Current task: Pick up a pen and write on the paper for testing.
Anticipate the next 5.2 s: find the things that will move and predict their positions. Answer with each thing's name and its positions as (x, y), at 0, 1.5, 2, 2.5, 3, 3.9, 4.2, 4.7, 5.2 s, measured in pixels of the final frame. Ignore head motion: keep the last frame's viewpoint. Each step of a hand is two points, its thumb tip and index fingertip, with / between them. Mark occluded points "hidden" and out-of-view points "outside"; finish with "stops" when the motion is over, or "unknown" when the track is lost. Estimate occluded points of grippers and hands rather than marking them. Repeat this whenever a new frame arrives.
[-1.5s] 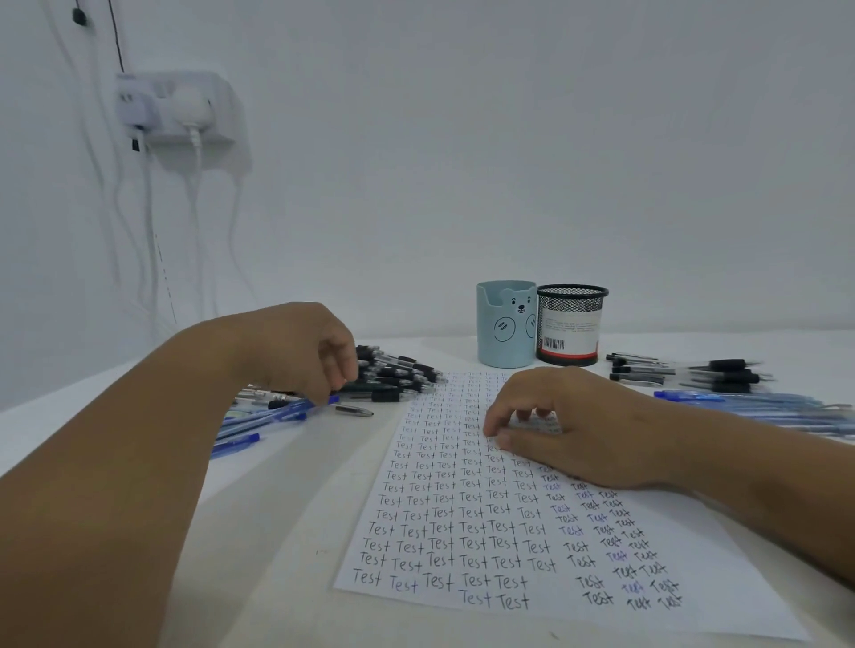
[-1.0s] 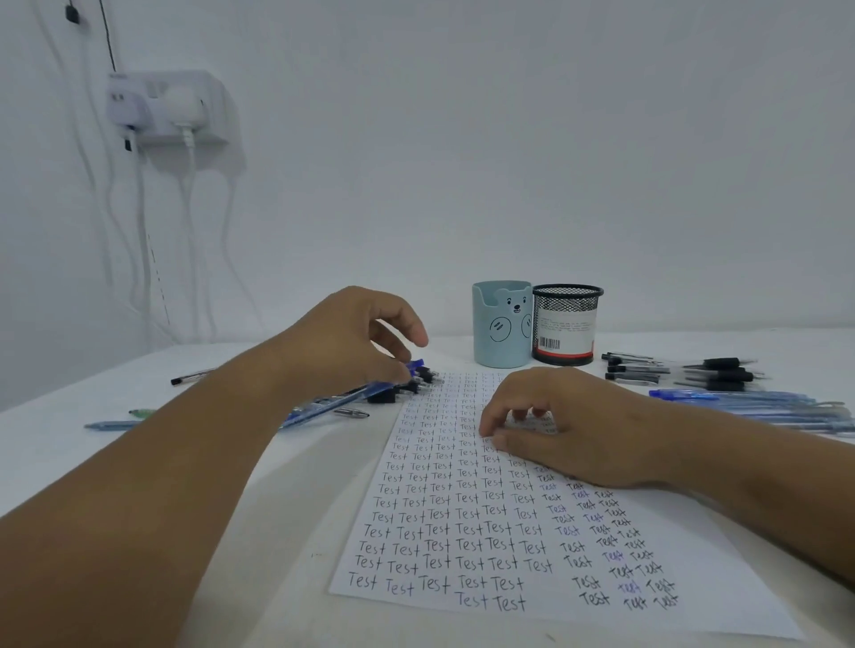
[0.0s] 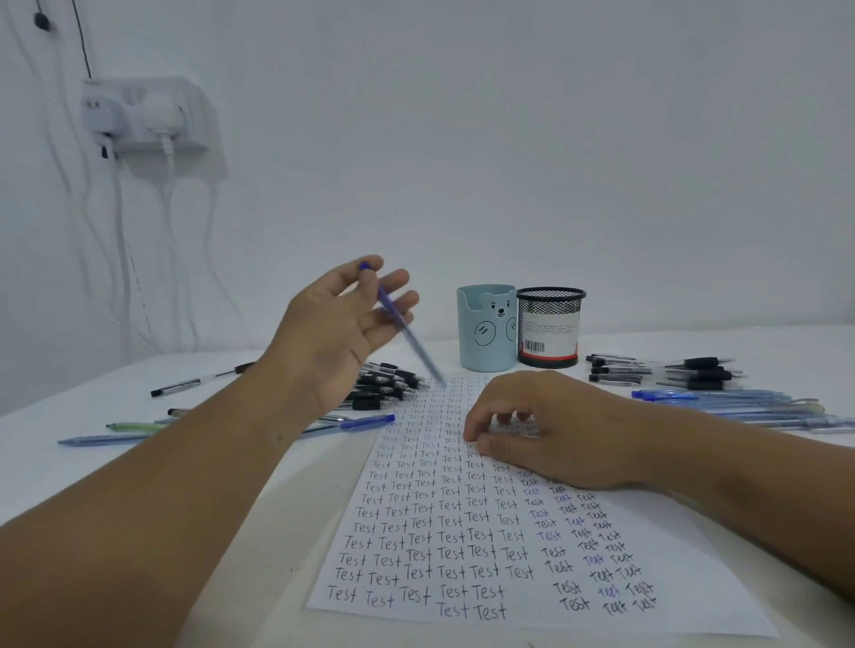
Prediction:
blue retractable pen: (402, 325) (611, 351) (596, 360) (597, 360) (598, 357) (617, 318) (592, 298) (611, 343) (634, 359)
left hand: (374, 278)/(388, 271) (504, 445)/(503, 424) (501, 443)/(503, 424) (501, 442)/(501, 424) (500, 442)/(500, 427) (498, 440)/(502, 423) (500, 441)/(504, 422) (499, 434)/(501, 420) (490, 431)/(494, 418)
right hand: (473, 439)/(462, 438) (540, 406)/(596, 403) (548, 410)/(587, 408) (553, 408)/(590, 402) (554, 408)/(596, 402) (563, 289)/(598, 358) (577, 296)/(573, 316) (608, 333)/(601, 341) (642, 351)/(622, 346)

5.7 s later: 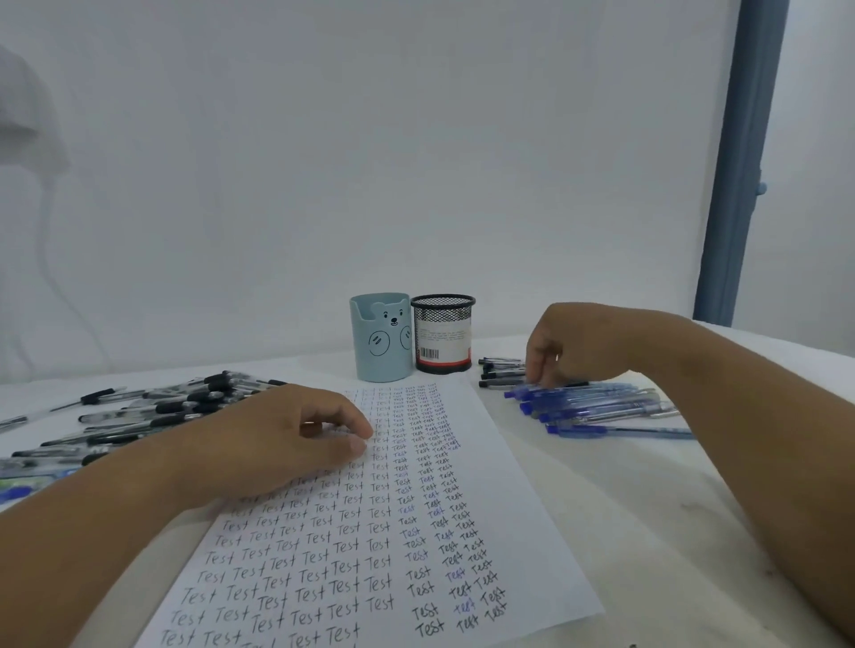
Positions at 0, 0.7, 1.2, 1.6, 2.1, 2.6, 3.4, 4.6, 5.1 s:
white pen with silver clip: hidden hidden (188, 452) (185, 454) (230, 350) (429, 365) (476, 364) (417, 390) (409, 317)
left hand: (371, 446)/(380, 430) (291, 419)/(308, 411) (223, 431)/(236, 419) (202, 446)/(223, 444) (218, 310)/(210, 298) (365, 406)/(366, 375) (366, 446)/(369, 438) (371, 376)/(378, 350) (345, 322)/(346, 310)
right hand: (546, 380)/(534, 385) (371, 447)/(362, 434) (373, 451)/(366, 440) (375, 451)/(362, 439) (379, 449)/(368, 434) (393, 340)/(378, 371) (439, 421)/(472, 411) (403, 426)/(469, 406) (475, 311)/(465, 305)

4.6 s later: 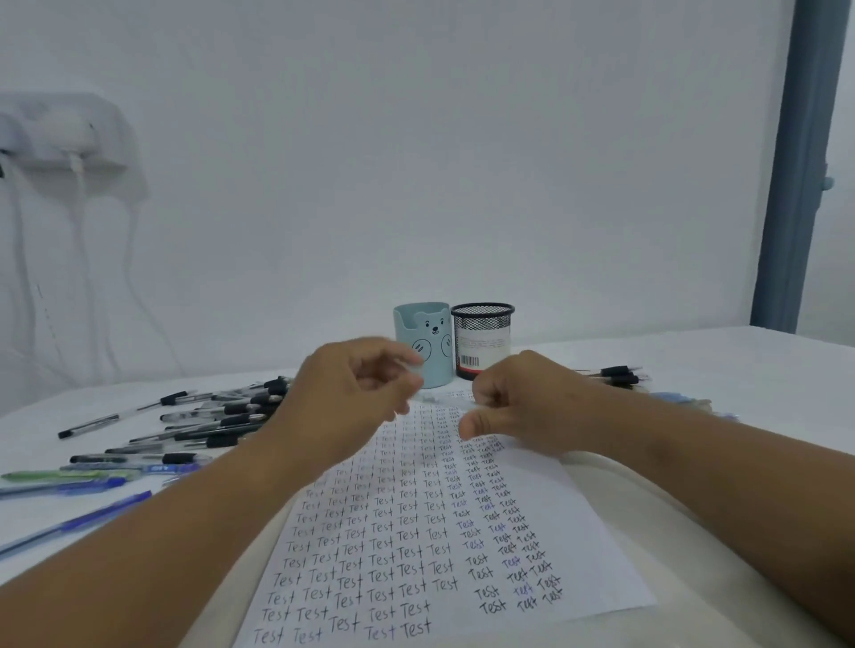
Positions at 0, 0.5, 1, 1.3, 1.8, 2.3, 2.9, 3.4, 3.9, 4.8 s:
white pen with silver clip: (461, 397) (453, 327) outside hidden outside hidden hidden hidden hidden hidden
left hand: (418, 383)/(424, 358) (394, 333)/(395, 322) outside outside outside outside outside (503, 366)/(522, 367) (296, 420)/(311, 414) (320, 393)/(327, 396)
right hand: (449, 430)/(512, 413) (517, 321)/(507, 315) outside unknown

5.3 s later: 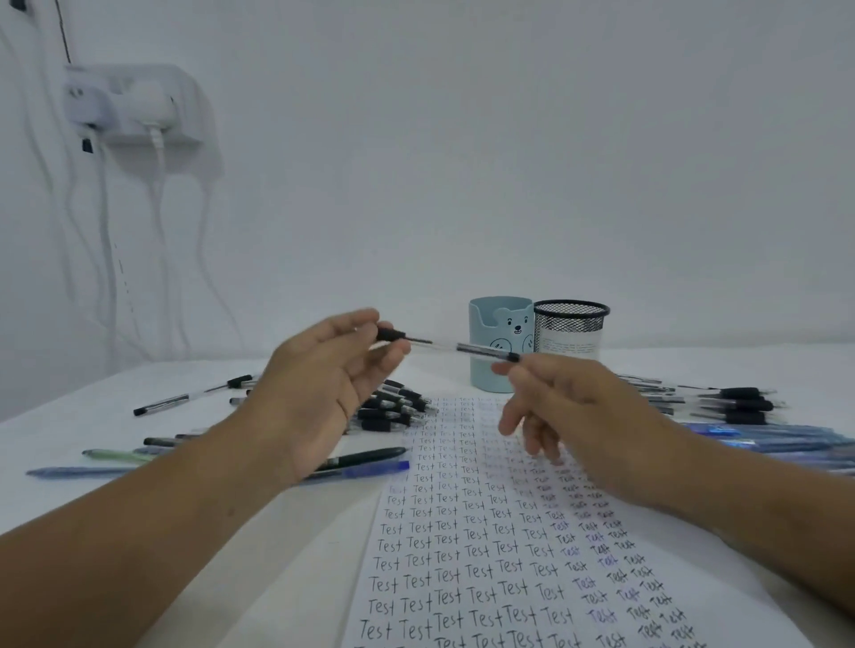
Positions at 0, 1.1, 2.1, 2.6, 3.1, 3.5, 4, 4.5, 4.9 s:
clear pen with black grip: (441, 345) (654, 394) (663, 412) (661, 408) (662, 408) (664, 406) (683, 359) (592, 392) (643, 382)
left hand: (373, 333)/(378, 319) (519, 497)/(515, 467) (499, 499)/(512, 470) (497, 501)/(512, 470) (499, 500)/(513, 467) (498, 500)/(512, 469) (498, 497)/(510, 468) (498, 499)/(510, 469) (498, 486)/(512, 470)
right hand: (511, 374)/(487, 377) (596, 401)/(574, 415) (576, 452)/(637, 467) (585, 453)/(640, 458) (585, 451)/(643, 457) (589, 450)/(644, 455) (594, 342)/(646, 400) (580, 384)/(573, 410) (624, 376)/(609, 377)

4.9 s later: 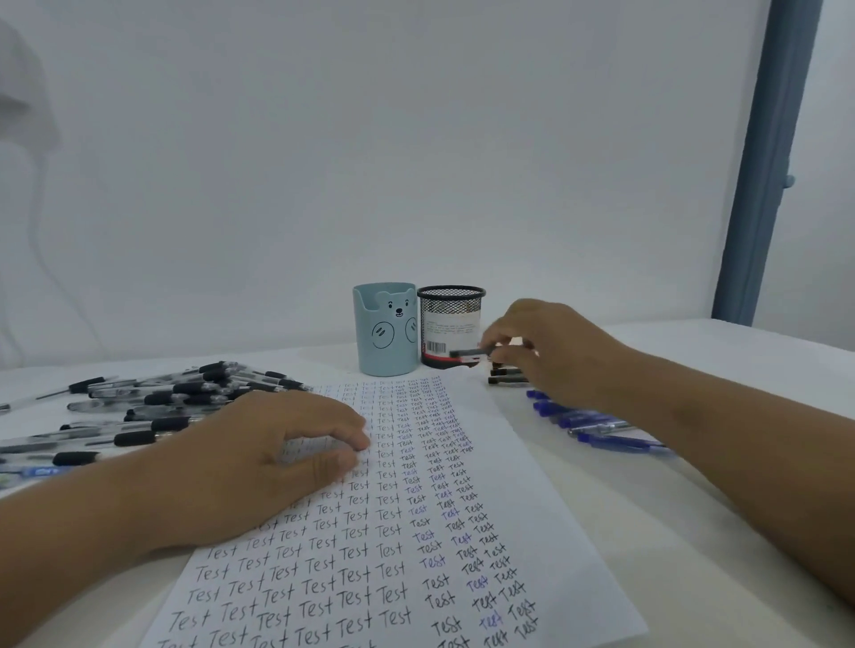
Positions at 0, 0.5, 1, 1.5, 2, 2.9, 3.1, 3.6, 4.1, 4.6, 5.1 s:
clear pen with black grip: (501, 350) (547, 356) (533, 359) (526, 366) hidden hidden hidden hidden hidden hidden hidden
blue retractable pen: hidden hidden hidden (149, 487) (171, 444) (193, 362) (226, 346) (356, 377) (508, 360) (501, 368) (501, 370)
left hand: (354, 456)/(377, 441) (353, 467)/(369, 439) (341, 447)/(364, 421) (151, 473)/(160, 452) (186, 442)/(176, 450) (141, 275)/(159, 351) (161, 278)/(194, 340) (286, 340)/(359, 363) (359, 483)/(373, 448) stops
right hand: (493, 348)/(482, 351) (542, 360)/(529, 356) (530, 360)/(505, 345) (327, 476)/(318, 458) (330, 476)/(321, 469) (346, 475)/(329, 470) (355, 463)/(337, 444) (406, 403)/(416, 412) (430, 405)/(467, 423) (452, 427)/(493, 420) (446, 424)/(487, 421)

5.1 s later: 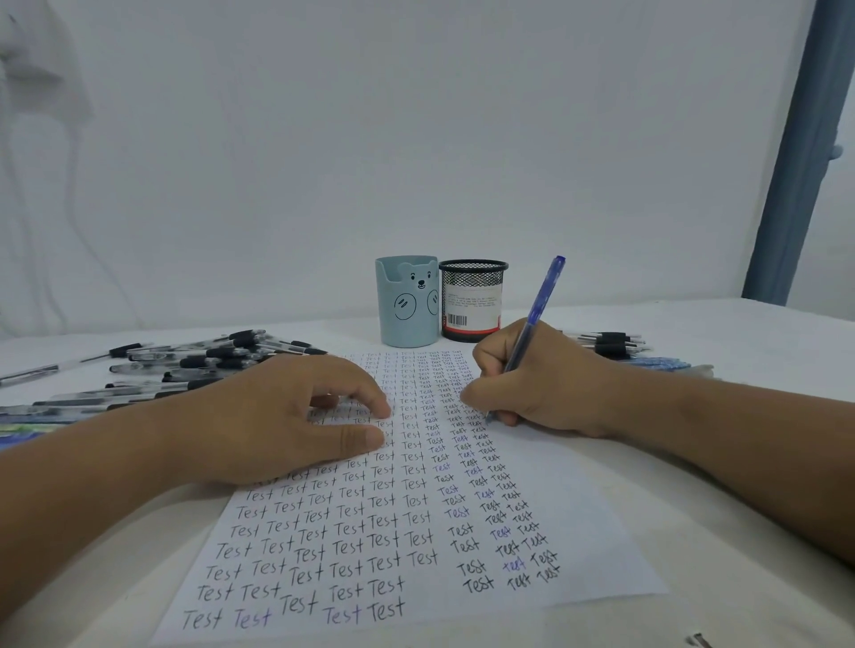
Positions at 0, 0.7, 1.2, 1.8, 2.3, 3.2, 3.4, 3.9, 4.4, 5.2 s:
blue retractable pen: (526, 337) (527, 333) (527, 333) (545, 319) (485, 303) (550, 331) (620, 340) hidden hidden hidden
dark green pen: hidden hidden hidden hidden hidden hidden hidden hidden (194, 421) (345, 397)
left hand: (384, 439)/(401, 410) (384, 436)/(403, 408) (383, 436)/(402, 408) (385, 436)/(402, 407) (385, 437)/(402, 407) (392, 409)/(408, 384) (389, 402)/(401, 384) (375, 405)/(387, 387) (223, 419)/(238, 401) (374, 390)/(367, 399)
right hand: (470, 390)/(511, 386) (476, 388)/(517, 380) (476, 386)/(519, 377) (459, 334)/(509, 370) (467, 305)/(468, 335) (527, 336)/(517, 337) (593, 340)/(583, 340) (521, 349)/(511, 349) (400, 417)/(390, 416) (400, 385)/(381, 365)

